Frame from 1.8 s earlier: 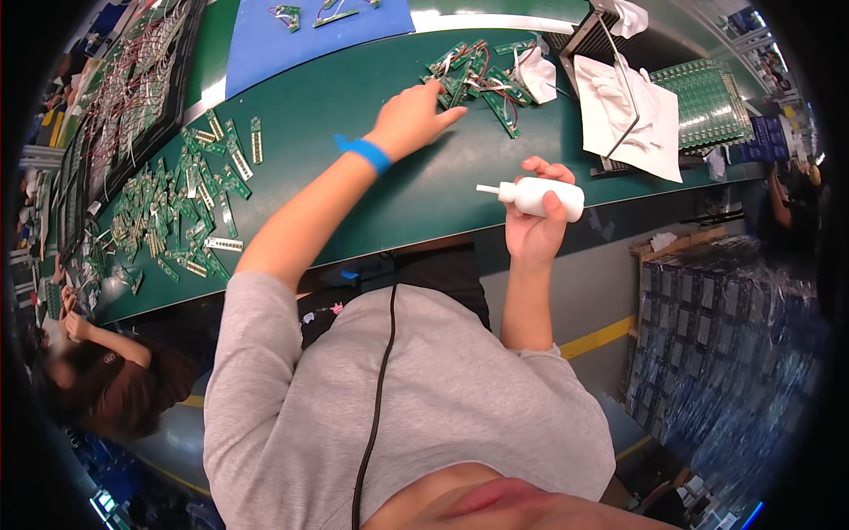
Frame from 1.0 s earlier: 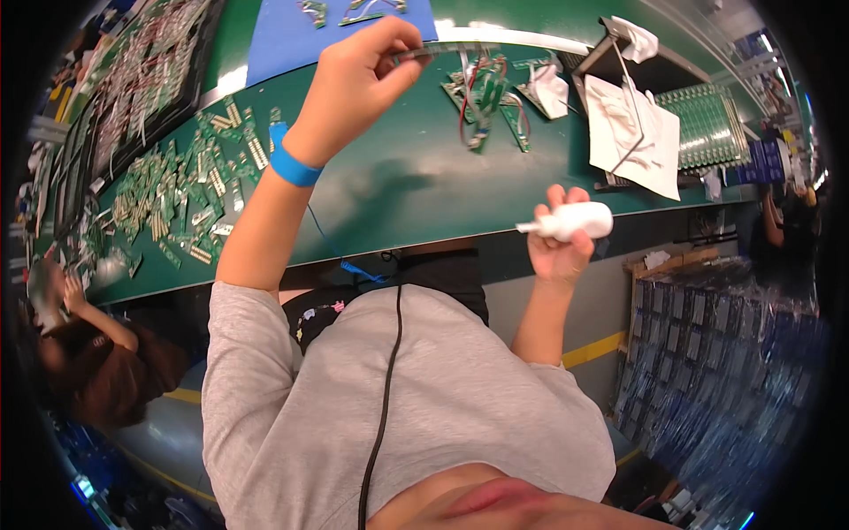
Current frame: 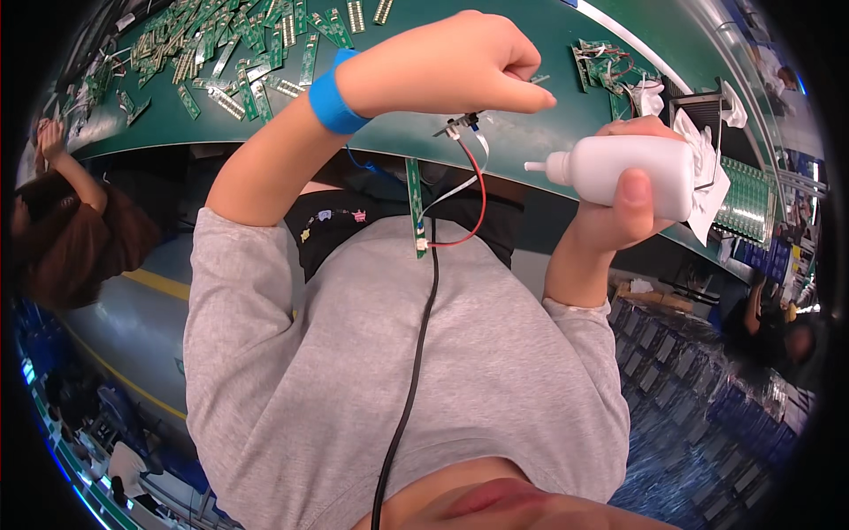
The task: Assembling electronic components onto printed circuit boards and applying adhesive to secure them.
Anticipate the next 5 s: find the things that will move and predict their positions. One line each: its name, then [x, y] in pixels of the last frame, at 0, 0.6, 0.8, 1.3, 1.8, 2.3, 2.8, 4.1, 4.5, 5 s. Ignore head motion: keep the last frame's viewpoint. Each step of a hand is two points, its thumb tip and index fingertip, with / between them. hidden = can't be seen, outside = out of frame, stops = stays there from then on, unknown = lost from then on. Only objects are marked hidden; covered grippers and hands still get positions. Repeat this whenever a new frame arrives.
white glue bottle: [626, 172] [575, 132] [574, 132] [561, 127] [575, 126] [614, 112] [588, 114] [626, 166] [595, 174] [575, 176]
wired pair of green circuit boards: [451, 172] [461, 193] [462, 193] [461, 189] [461, 184] [451, 149] [437, 133] [473, 141] [470, 154] [466, 153]
left hand: [544, 102]/[480, 74] [551, 112]/[508, 116] [543, 115]/[521, 122] [536, 115]/[506, 121] [531, 110]/[509, 122] [550, 85]/[529, 109] [540, 94]/[521, 112] [433, 84]/[457, 73] [456, 102]/[471, 97] [458, 98]/[472, 96]
right hand: [626, 175]/[619, 129] [560, 122]/[575, 106] [546, 120]/[568, 108] [504, 120]/[543, 106] [530, 111]/[558, 104] [663, 99]/[600, 76] [641, 101]/[578, 97] [633, 185]/[632, 149] [590, 200]/[597, 164] [561, 197]/[580, 170]

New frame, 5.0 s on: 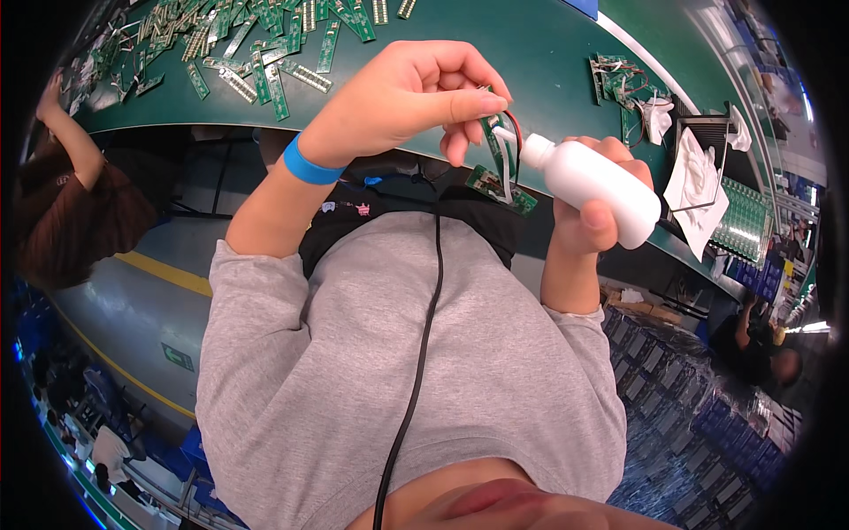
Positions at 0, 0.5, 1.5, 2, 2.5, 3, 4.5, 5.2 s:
white glue bottle: [597, 189] [589, 188] [657, 191] [657, 199] [659, 197] [663, 206] [648, 187] [660, 187]
wired pair of green circuit boards: [501, 159] [497, 160] [498, 122] outside outside stops
wired pair of green circuit boards: hidden hidden hidden hidden [604, 78] [603, 77] [495, 71] [537, 114]
left hand: [492, 102]/[504, 102] [490, 104]/[498, 104] [470, 68]/[482, 65] outside [538, 26]/[529, 16] [589, 74]/[571, 63] [505, 17]/[480, 16] [525, 76]/[536, 45]
right hand: [584, 209]/[600, 183] [569, 205]/[591, 183] [668, 206]/[661, 178] [669, 206]/[658, 200] [680, 214]/[666, 189] [661, 226]/[669, 190] [666, 198]/[640, 169] [708, 237]/[660, 152]

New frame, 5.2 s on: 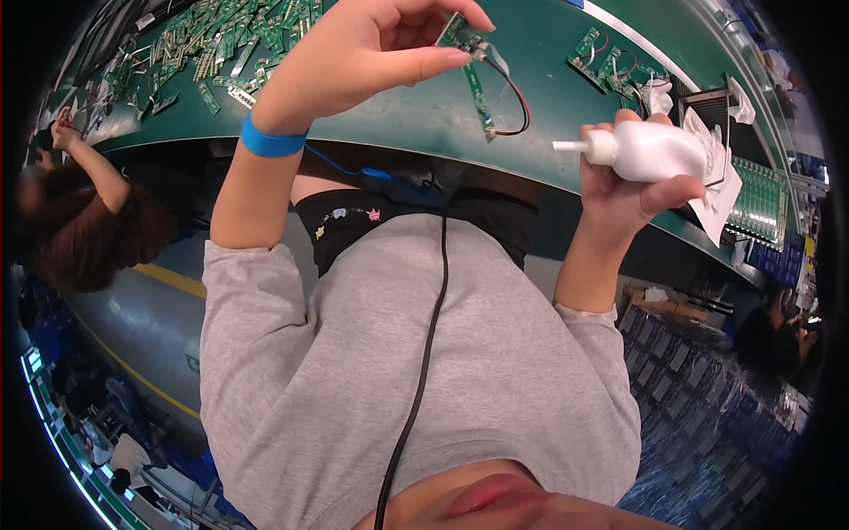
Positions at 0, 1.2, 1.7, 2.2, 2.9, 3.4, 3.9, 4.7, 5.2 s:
white glue bottle: [650, 152] [574, 145] [565, 142] [563, 144] [602, 107] [635, 124] [623, 158] [550, 110] [607, 120]
wired pair of green circuit boards: [480, 77] [481, 178] [474, 176] [472, 176] [477, 177] [482, 119] [506, 159] [406, 13] [419, 20]
left hand: [481, 52]/[490, 24] [537, 89]/[540, 93] [533, 91]/[533, 92] [530, 93]/[531, 94] [534, 101]/[553, 38] [452, 121]/[466, 143] [474, 153]/[493, 136] [402, 23]/[397, 13] [412, 46]/[398, 41]
right hand: [709, 198]/[646, 117] [542, 150]/[558, 132] [517, 148]/[556, 135] [513, 147]/[552, 126] [650, 84]/[594, 94] [688, 117]/[624, 117] [668, 160]/[603, 153] [595, 104]/[555, 102] [606, 132]/[610, 110]

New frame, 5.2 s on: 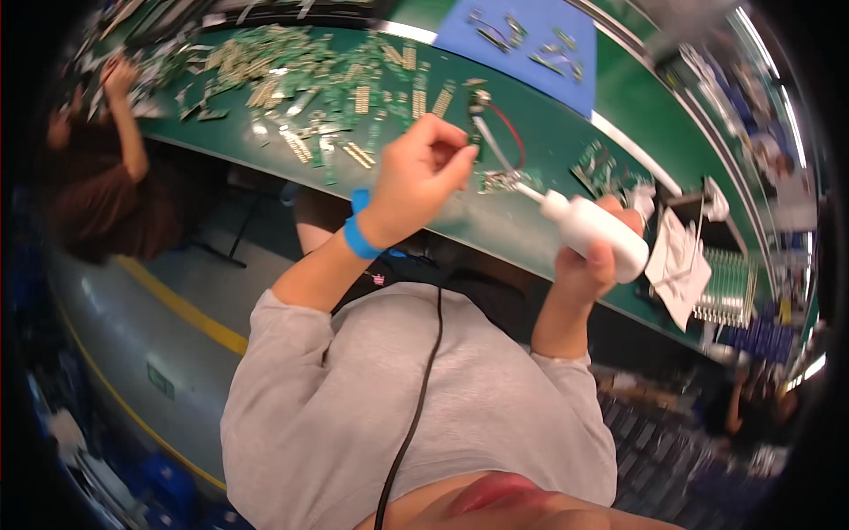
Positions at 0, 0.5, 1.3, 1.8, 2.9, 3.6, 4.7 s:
white glue bottle: [600, 236] [588, 245] [578, 242] [575, 240] [640, 267] [627, 259] [620, 277]
wired pair of green circuit boards: [494, 143] [521, 185] [518, 184] [515, 184] [568, 35] [550, 53] [549, 14]
left hand: [474, 154]/[464, 146] [505, 198]/[492, 191] [511, 210]/[496, 201] [508, 209]/[494, 200] [561, 13]/[556, 19] [530, 45]/[531, 42] [597, 172]/[583, 159]
right hand: [598, 245]/[603, 228] [571, 254]/[590, 237] [561, 250]/[585, 234] [554, 247]/[581, 230] [650, 268]/[639, 272] [634, 256]/[623, 267] [632, 281]/[617, 283]

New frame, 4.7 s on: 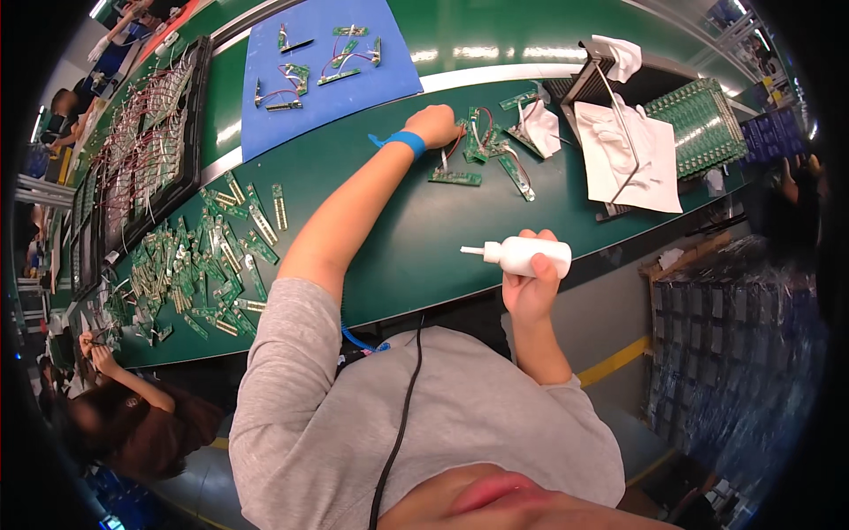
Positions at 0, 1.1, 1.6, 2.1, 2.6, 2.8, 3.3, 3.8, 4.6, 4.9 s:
white glue bottle: [531, 257] [508, 296] [438, 352] [420, 351] [411, 347] [413, 342] [403, 342] [403, 333] [404, 218] [429, 210]
wired pair of green circuit boards: [454, 156] [296, 332] [299, 348] [288, 347] [283, 344] [282, 344] [281, 339] [276, 335] [297, 383] [297, 358]
left hand: [464, 131]/[443, 129] [349, 267]/[349, 247] [362, 300]/[372, 278] [359, 298]/[361, 267] [356, 290]/[352, 259] [355, 290]/[350, 258] [354, 290]/[348, 258] [349, 288]/[342, 256] [356, 304]/[379, 314] [339, 299]/[353, 313]
right hand: [543, 256]/[537, 259] [515, 330]/[519, 270] [413, 397]/[426, 325] [390, 387]/[407, 319] [381, 382]/[398, 322] [380, 376]/[405, 322] [374, 372]/[401, 326] [374, 360]/[400, 313] [451, 184]/[368, 228] [495, 195]/[401, 196]

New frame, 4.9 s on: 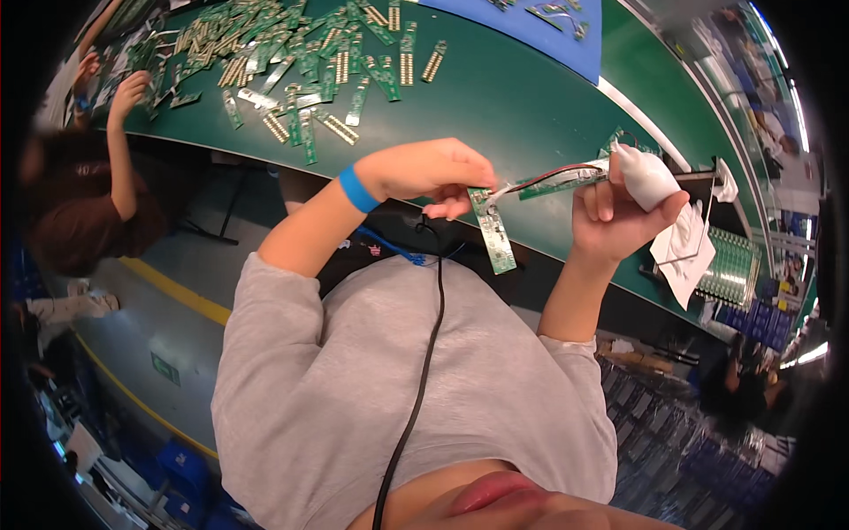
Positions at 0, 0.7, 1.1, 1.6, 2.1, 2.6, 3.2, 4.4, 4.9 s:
white glue bottle: [646, 178] [625, 234] [613, 208] [591, 197] [595, 194] [662, 242] [656, 261] stops
wired pair of green circuit boards: [524, 199] [524, 142] [537, 173] [530, 178] [532, 179] [558, 78] [570, 33] hidden hidden
wired pair of green circuit boards: [617, 150] [617, 150] [617, 150] [617, 150] [617, 150] [617, 150] [617, 150] [568, 169] [497, 144]
left hand: [491, 178]/[487, 200] [480, 109]/[482, 101] [495, 139]/[494, 133] [497, 149]/[494, 143] [497, 151]/[495, 145] [535, 31]/[527, 36] [576, 68]/[563, 54] [537, 113]/[568, 142] [551, 198]/[550, 164]
right hand: [688, 205]/[642, 154] [659, 257]/[630, 218] [608, 205]/[608, 202] [570, 185]/[579, 185] [579, 181]/[587, 181] [685, 250]/[658, 230] [669, 264]/[656, 255] [680, 280]/[671, 242] [676, 276]/[663, 245]

